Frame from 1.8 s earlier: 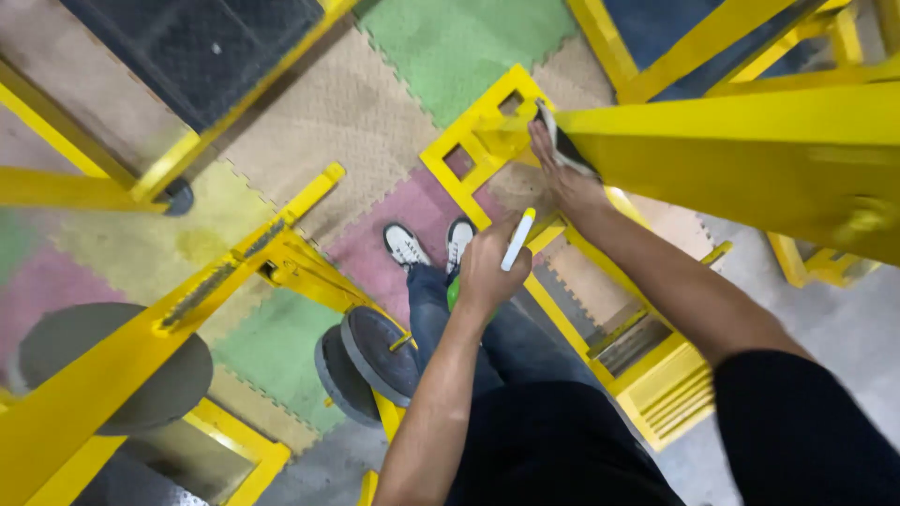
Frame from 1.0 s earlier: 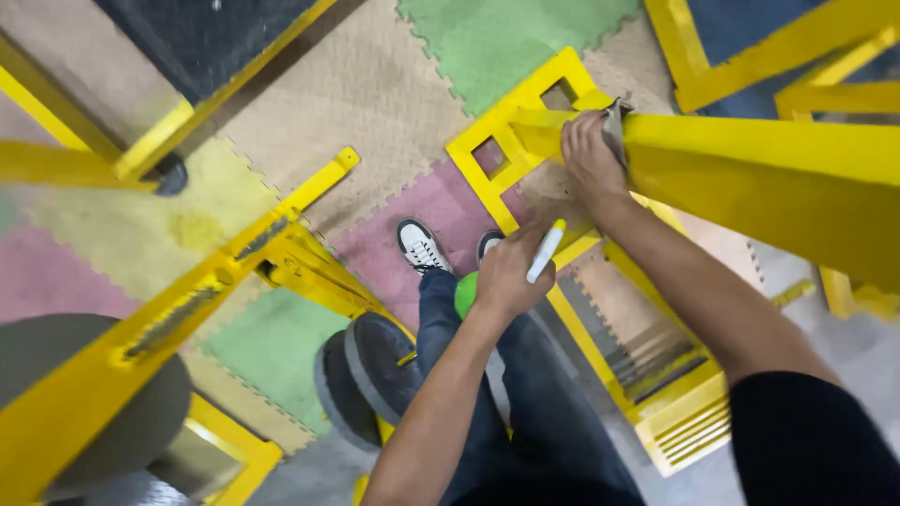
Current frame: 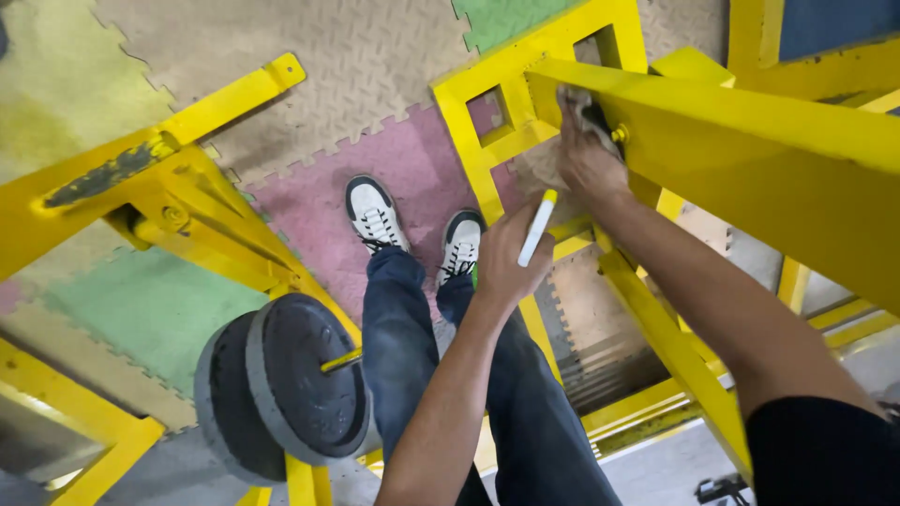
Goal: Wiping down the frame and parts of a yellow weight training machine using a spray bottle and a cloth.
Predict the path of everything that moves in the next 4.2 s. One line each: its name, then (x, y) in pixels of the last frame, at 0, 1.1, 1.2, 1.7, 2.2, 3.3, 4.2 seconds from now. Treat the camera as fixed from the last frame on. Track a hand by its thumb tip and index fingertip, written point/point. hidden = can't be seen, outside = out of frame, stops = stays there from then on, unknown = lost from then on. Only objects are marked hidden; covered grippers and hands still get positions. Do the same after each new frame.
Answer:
green spray bottle with white head and yellow nozzle: (520, 249) (514, 239) (516, 240) (510, 261) (539, 314) outside outside
grey and black cleaning cloth: (592, 119) (613, 93) (598, 81) (696, 99) (673, 110) (823, 344) outside
left hand: (542, 233)/(544, 191) (538, 224)/(536, 181) (540, 226)/(538, 185) (535, 241)/(538, 226) (563, 308)/(572, 265) outside/(561, 483) outside
right hand: (579, 150)/(572, 112) (567, 111)/(576, 75) (555, 107)/(559, 75) (624, 132)/(638, 104) (625, 162)/(634, 117) (727, 383)/(768, 306) outside

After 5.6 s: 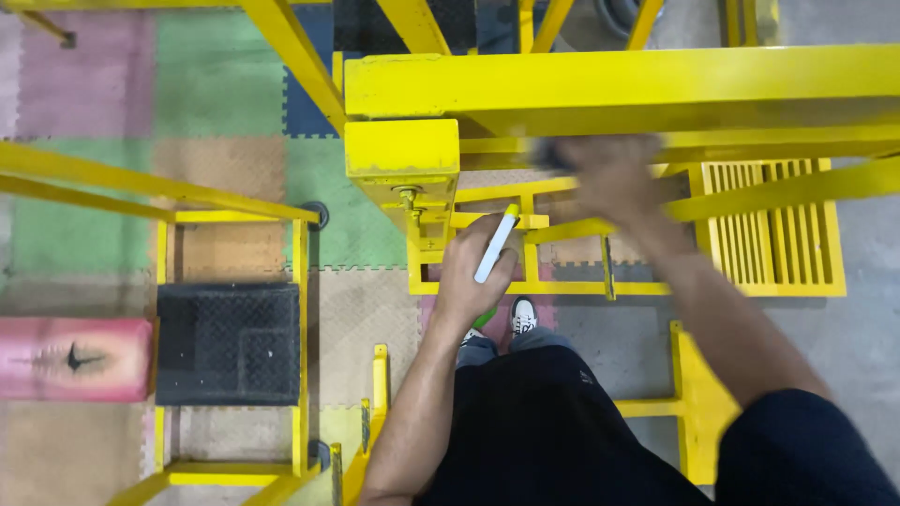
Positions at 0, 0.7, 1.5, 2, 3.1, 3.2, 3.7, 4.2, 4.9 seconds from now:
green spray bottle with white head and yellow nozzle: (489, 263) (512, 263) (672, 239) (673, 215) (809, 150) (842, 143) outside outside outside
grey and black cleaning cloth: (584, 152) (560, 145) (649, 139) (821, 117) outside outside outside (859, 126) outside
left hand: (508, 249)/(508, 219) (523, 250)/(522, 216) (683, 225)/(679, 192) (697, 204)/(698, 179) (835, 144)/(836, 124) (865, 139)/(872, 117) outside outside outside
right hand: (579, 167)/(578, 125) (528, 186)/(507, 158) (649, 163)/(641, 131) (782, 136)/(794, 87) outside outside outside (875, 136)/(884, 119) outside

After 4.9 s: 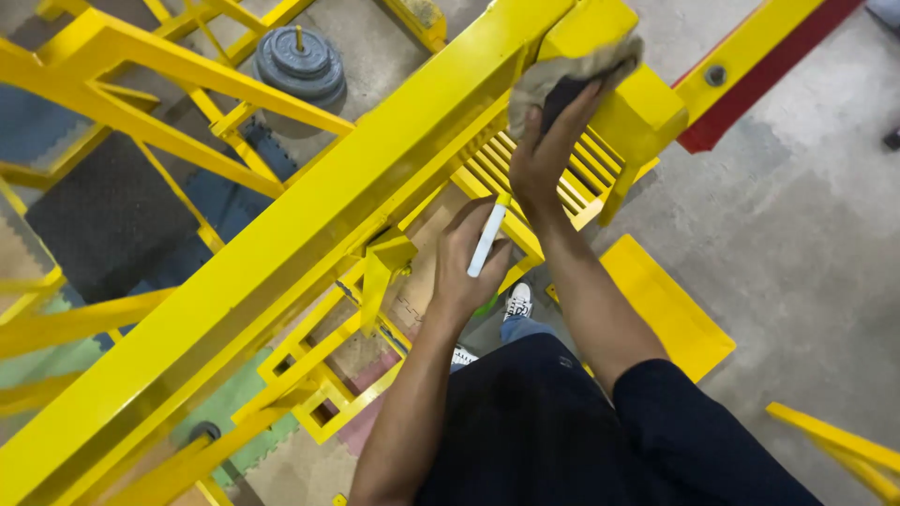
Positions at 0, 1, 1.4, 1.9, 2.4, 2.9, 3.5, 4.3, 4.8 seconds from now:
green spray bottle with white head and yellow nozzle: (485, 253) (462, 246) (424, 260) (383, 300) (325, 362) (285, 408) outside outside outside
grey and black cleaning cloth: (567, 84) (552, 117) (485, 77) (392, 155) (294, 224) (272, 240) (143, 368) (66, 441) (0, 496)
left hand: (503, 241)/(501, 204) (477, 235)/(468, 201) (440, 245)/(426, 210) (386, 280)/(370, 252) (318, 342)/(278, 314) (277, 384)/(225, 364) (179, 484)/(139, 483) outside outside
right hand: (540, 113)/(592, 86) (548, 130)/(567, 87) (490, 104)/(473, 53) (418, 187)/(357, 155) (305, 246)/(237, 223) (295, 265)/(238, 286) (178, 385)/(120, 412) (112, 447)/(37, 497) (56, 492)/outside

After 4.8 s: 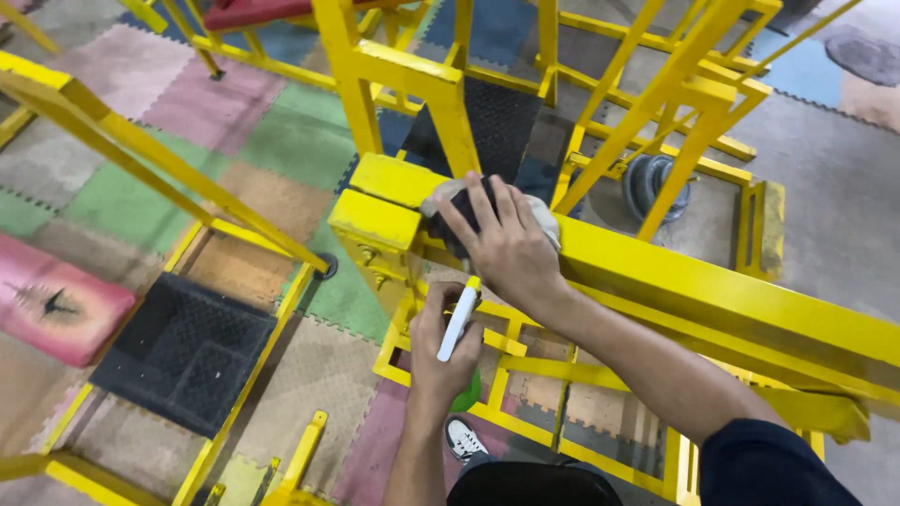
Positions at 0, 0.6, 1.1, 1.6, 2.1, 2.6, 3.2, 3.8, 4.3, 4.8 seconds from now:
green spray bottle with white head and yellow nozzle: (458, 339) (516, 339) (594, 382) (720, 463) outside outside outside outside outside outside
grey and black cleaning cloth: (481, 216) (633, 278) (799, 354) (846, 378) outside outside outside outside outside outside
left hand: (472, 318)/(465, 290) (536, 324)/(535, 294) (617, 371)/(623, 342) (743, 467)/(760, 430) outside outside outside outside outside outside
right hand: (476, 243)/(442, 193) (607, 280)/(646, 229) (766, 353)/(799, 311) (819, 378)/(871, 341) outside outside outside outside outside outside

